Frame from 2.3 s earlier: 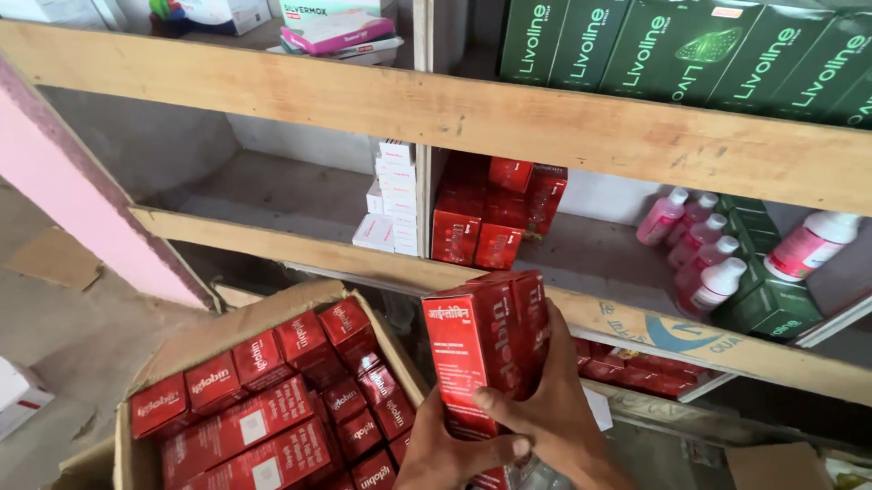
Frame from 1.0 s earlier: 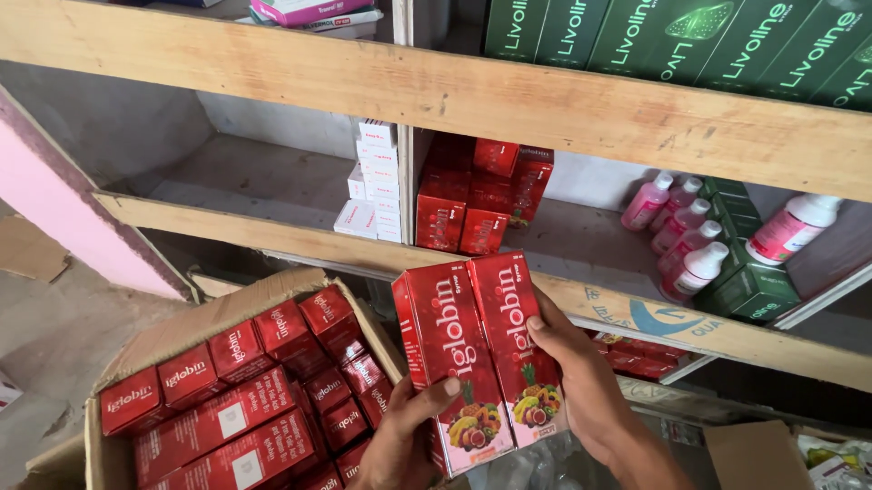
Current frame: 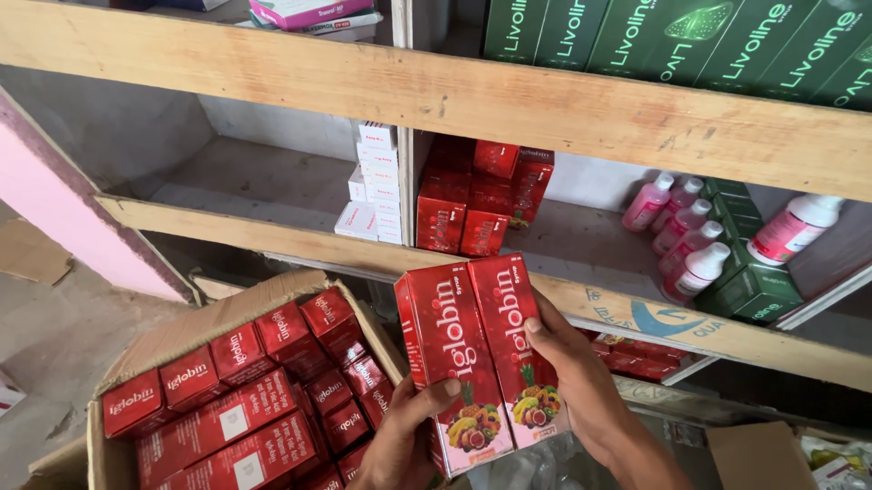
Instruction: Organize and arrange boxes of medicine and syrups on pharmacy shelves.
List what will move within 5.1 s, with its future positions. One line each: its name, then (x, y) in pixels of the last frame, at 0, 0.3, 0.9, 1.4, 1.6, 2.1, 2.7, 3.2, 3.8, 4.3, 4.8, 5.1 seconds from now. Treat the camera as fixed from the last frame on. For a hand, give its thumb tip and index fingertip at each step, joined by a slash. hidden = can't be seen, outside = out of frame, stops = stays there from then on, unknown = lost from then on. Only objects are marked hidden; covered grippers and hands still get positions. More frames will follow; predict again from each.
red Iglobin syrup box: (519, 348) (518, 351) (520, 351) (526, 360) (528, 361) (571, 244) (525, 194) (521, 173) stops
red Iglobin syrup box: (452, 366) (452, 364) (453, 364) (454, 363) (454, 365) (451, 359) (461, 356) (477, 357) (573, 286) (526, 229) stops
left hand: (452, 383)/(464, 354) (449, 381)/(459, 358) (452, 375)/(458, 348) (457, 365)/(447, 353) (457, 364)/(454, 349) (460, 367)/(452, 354) (475, 385)/(462, 351) (483, 382)/(466, 354) (484, 401)/(472, 353) (484, 401)/(480, 370) (466, 419)/(460, 385) (369, 415)/(353, 388)
right hand: (530, 314)/(511, 284) (526, 312)/(511, 284) (518, 317)/(515, 291) (513, 317)/(511, 296) (513, 320)/(515, 296) (540, 279)/(592, 223) (527, 233)/(549, 213) (525, 289)/(506, 283) (544, 322)/(592, 258) (525, 261)/(540, 241) (496, 338)/(506, 301) (464, 418)/(469, 373)

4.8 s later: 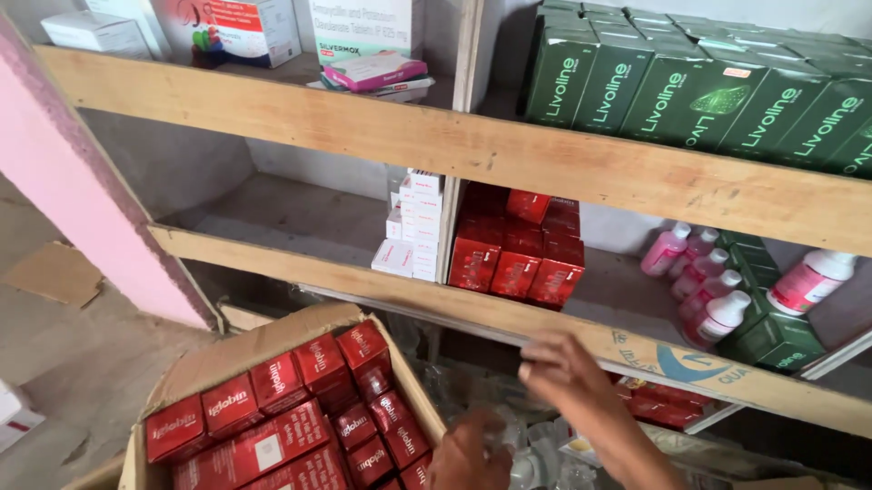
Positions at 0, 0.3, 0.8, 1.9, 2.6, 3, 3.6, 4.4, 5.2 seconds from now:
red Iglobin syrup box: (289, 478) (289, 478) (289, 478) hidden (330, 405) (449, 438) (463, 429) (456, 421) (508, 412)
red Iglobin syrup box: (255, 451) (255, 451) (255, 451) (270, 439) (285, 372) (469, 355) (539, 399) (524, 395) (455, 396)
left hand: (503, 452)/(496, 418) (407, 445)/(390, 418) (332, 484)/(331, 405) (316, 410)/(312, 404) (351, 446)/(323, 372) (428, 438)/(426, 348) (420, 380)/(454, 380) (409, 401)/(443, 382) (440, 406)/(447, 385)
right hand: (535, 372)/(542, 337) (505, 449)/(508, 405) (500, 456)/(489, 421) (493, 457)/(487, 437) (490, 451)/(481, 409) (526, 466)/(509, 374) (510, 429)/(508, 382) (500, 454)/(513, 371) (537, 434)/(504, 379)

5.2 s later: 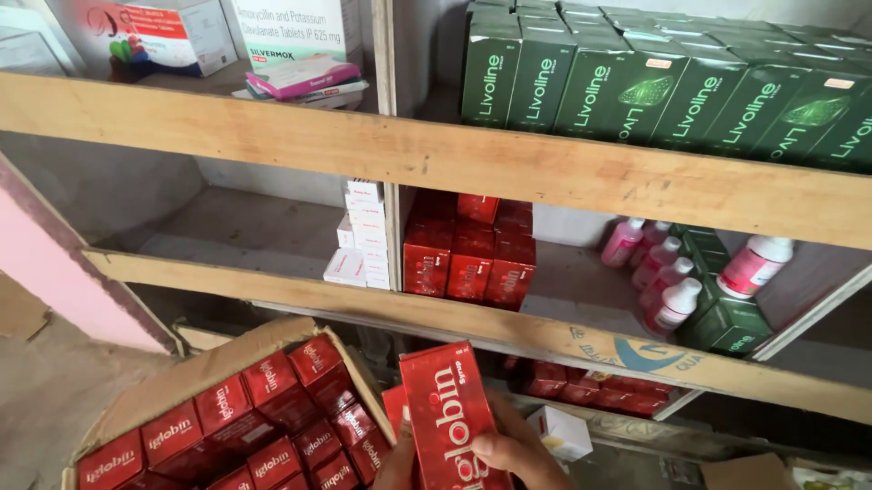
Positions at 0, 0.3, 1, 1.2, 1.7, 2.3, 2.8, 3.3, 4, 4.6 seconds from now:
red Iglobin syrup box: (454, 422) (464, 424) (502, 274) (521, 257) (522, 217) stops
red Iglobin syrup box: (396, 411) (394, 419) (434, 426) (433, 425) (445, 420) (458, 411) (434, 402) (478, 400) (532, 369) (606, 382)
left hand: (393, 419)/(406, 395) (411, 419)/(380, 403) (441, 437)/(433, 419) (445, 442)/(433, 423) (456, 432)/(431, 412) (469, 425)/(426, 392) (453, 419)/(405, 372) (483, 446)/(433, 367) (513, 451)/(491, 370) (602, 454)/(550, 360)
right hand: (482, 443)/(455, 386) (479, 428)/(476, 399) (547, 301)/(539, 240) (526, 303)/(525, 218) (522, 224)/(538, 187) (514, 321)/(514, 297) (457, 469)/(460, 355) (472, 439)/(487, 350) (523, 409)/(546, 328) (593, 413)/(606, 333)

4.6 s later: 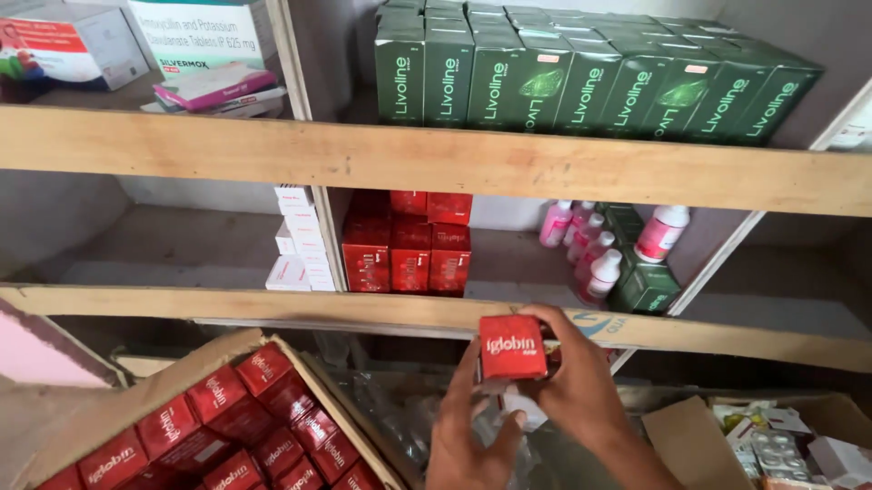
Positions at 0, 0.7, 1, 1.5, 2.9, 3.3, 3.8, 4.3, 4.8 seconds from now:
red Iglobin syrup box: (511, 351) (520, 227) (489, 230) (486, 228) (481, 218) stops
red Iglobin syrup box: (270, 376) (270, 376) (270, 376) (270, 376) (270, 376) (270, 376) (270, 376) (334, 376) (358, 369)
red Iglobin syrup box: (222, 402) (222, 402) (222, 402) (222, 402) (222, 402) (222, 402) (222, 402) (298, 385) (307, 368)
red Iglobin syrup box: (174, 433) (174, 433) (174, 433) (174, 433) (174, 433) (174, 433) (174, 433) (229, 412) (200, 370)
open cardboard carton: (211, 433) (211, 433) (211, 433) (211, 433) (265, 464) (274, 436) stops
left hand: (517, 419)/(468, 338) (519, 406)/(487, 336) (533, 401)/(498, 343) (499, 401)/(506, 378) (419, 469)/(392, 456) (348, 384)/(307, 334) (351, 420)/(322, 363) (339, 408)/(311, 349) (356, 412)/(329, 322)
right hand: (509, 383)/(517, 308) (517, 251)/(547, 208) (498, 240)/(511, 207) (484, 236)/(485, 214) (439, 382)/(442, 366) (426, 415)/(428, 396) (422, 421)/(421, 411) (421, 422)/(424, 416) (419, 426)/(430, 352)

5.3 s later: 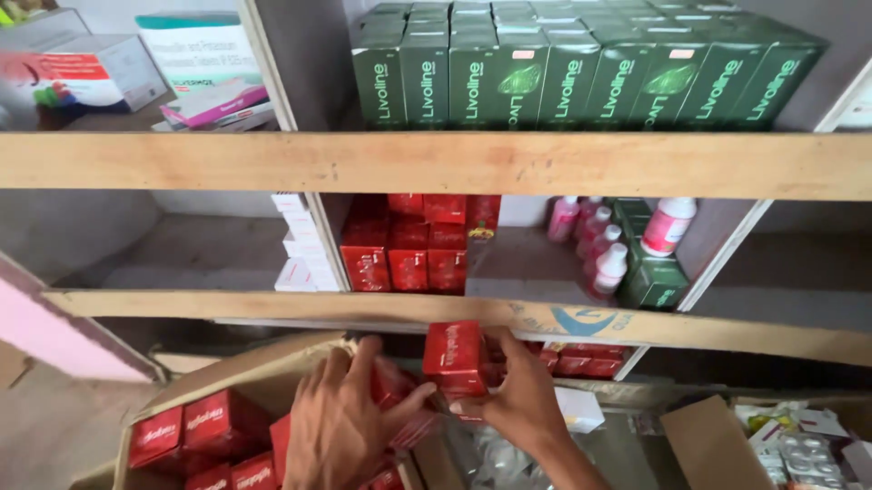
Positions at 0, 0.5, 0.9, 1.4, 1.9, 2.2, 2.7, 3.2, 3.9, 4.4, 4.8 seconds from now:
red Iglobin syrup box: (455, 362) (515, 305) (526, 311) (508, 306) (508, 303) (507, 303) (509, 302) (501, 232) (457, 219) stops
red Iglobin syrup box: (391, 395) (380, 384) (379, 381) (375, 380) (380, 377) (380, 377) (382, 376) (378, 374) (381, 374) (365, 366) (370, 353)
red Iglobin syrup box: (289, 442) (277, 440) (275, 438) (275, 435) (279, 433) (279, 432) (282, 429) (282, 424) (281, 417) (272, 423) (285, 405)
left hand: (430, 396)/(376, 345) (425, 385)/(364, 341) (421, 379)/(362, 343) (422, 380)/(365, 348) (423, 379)/(366, 346) (423, 380)/(366, 348) (425, 380)/(369, 349) (427, 379)/(373, 350) (433, 381)/(376, 342) (424, 361)/(364, 334) (429, 350)/(373, 329)
right hand: (453, 407)/(473, 333) (529, 321)/(567, 299) (549, 317)/(587, 308) (540, 318)/(571, 302) (536, 320)/(573, 300) (534, 321)/(571, 301) (539, 320)/(575, 303) (511, 238)/(573, 231) (511, 272)/(506, 254) unknown

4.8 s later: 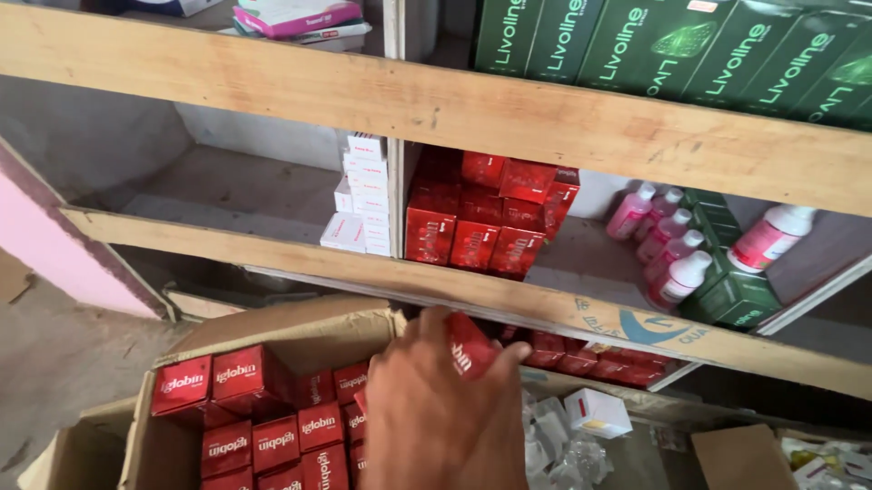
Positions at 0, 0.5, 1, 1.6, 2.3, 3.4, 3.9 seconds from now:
red Iglobin syrup box: (466, 348) (528, 334) (569, 361) (583, 357) (585, 226) (566, 215) (566, 215)
red Iglobin syrup box: (365, 402) (449, 368) (438, 377) (484, 388) (468, 367) (488, 375) (500, 356)
left hand: (521, 350)/(442, 313) (488, 436)/(470, 374) (450, 421)/(440, 382) (487, 428)/(482, 386) (499, 406)/(482, 364) (509, 408)/(488, 355) (533, 417)/(481, 326)

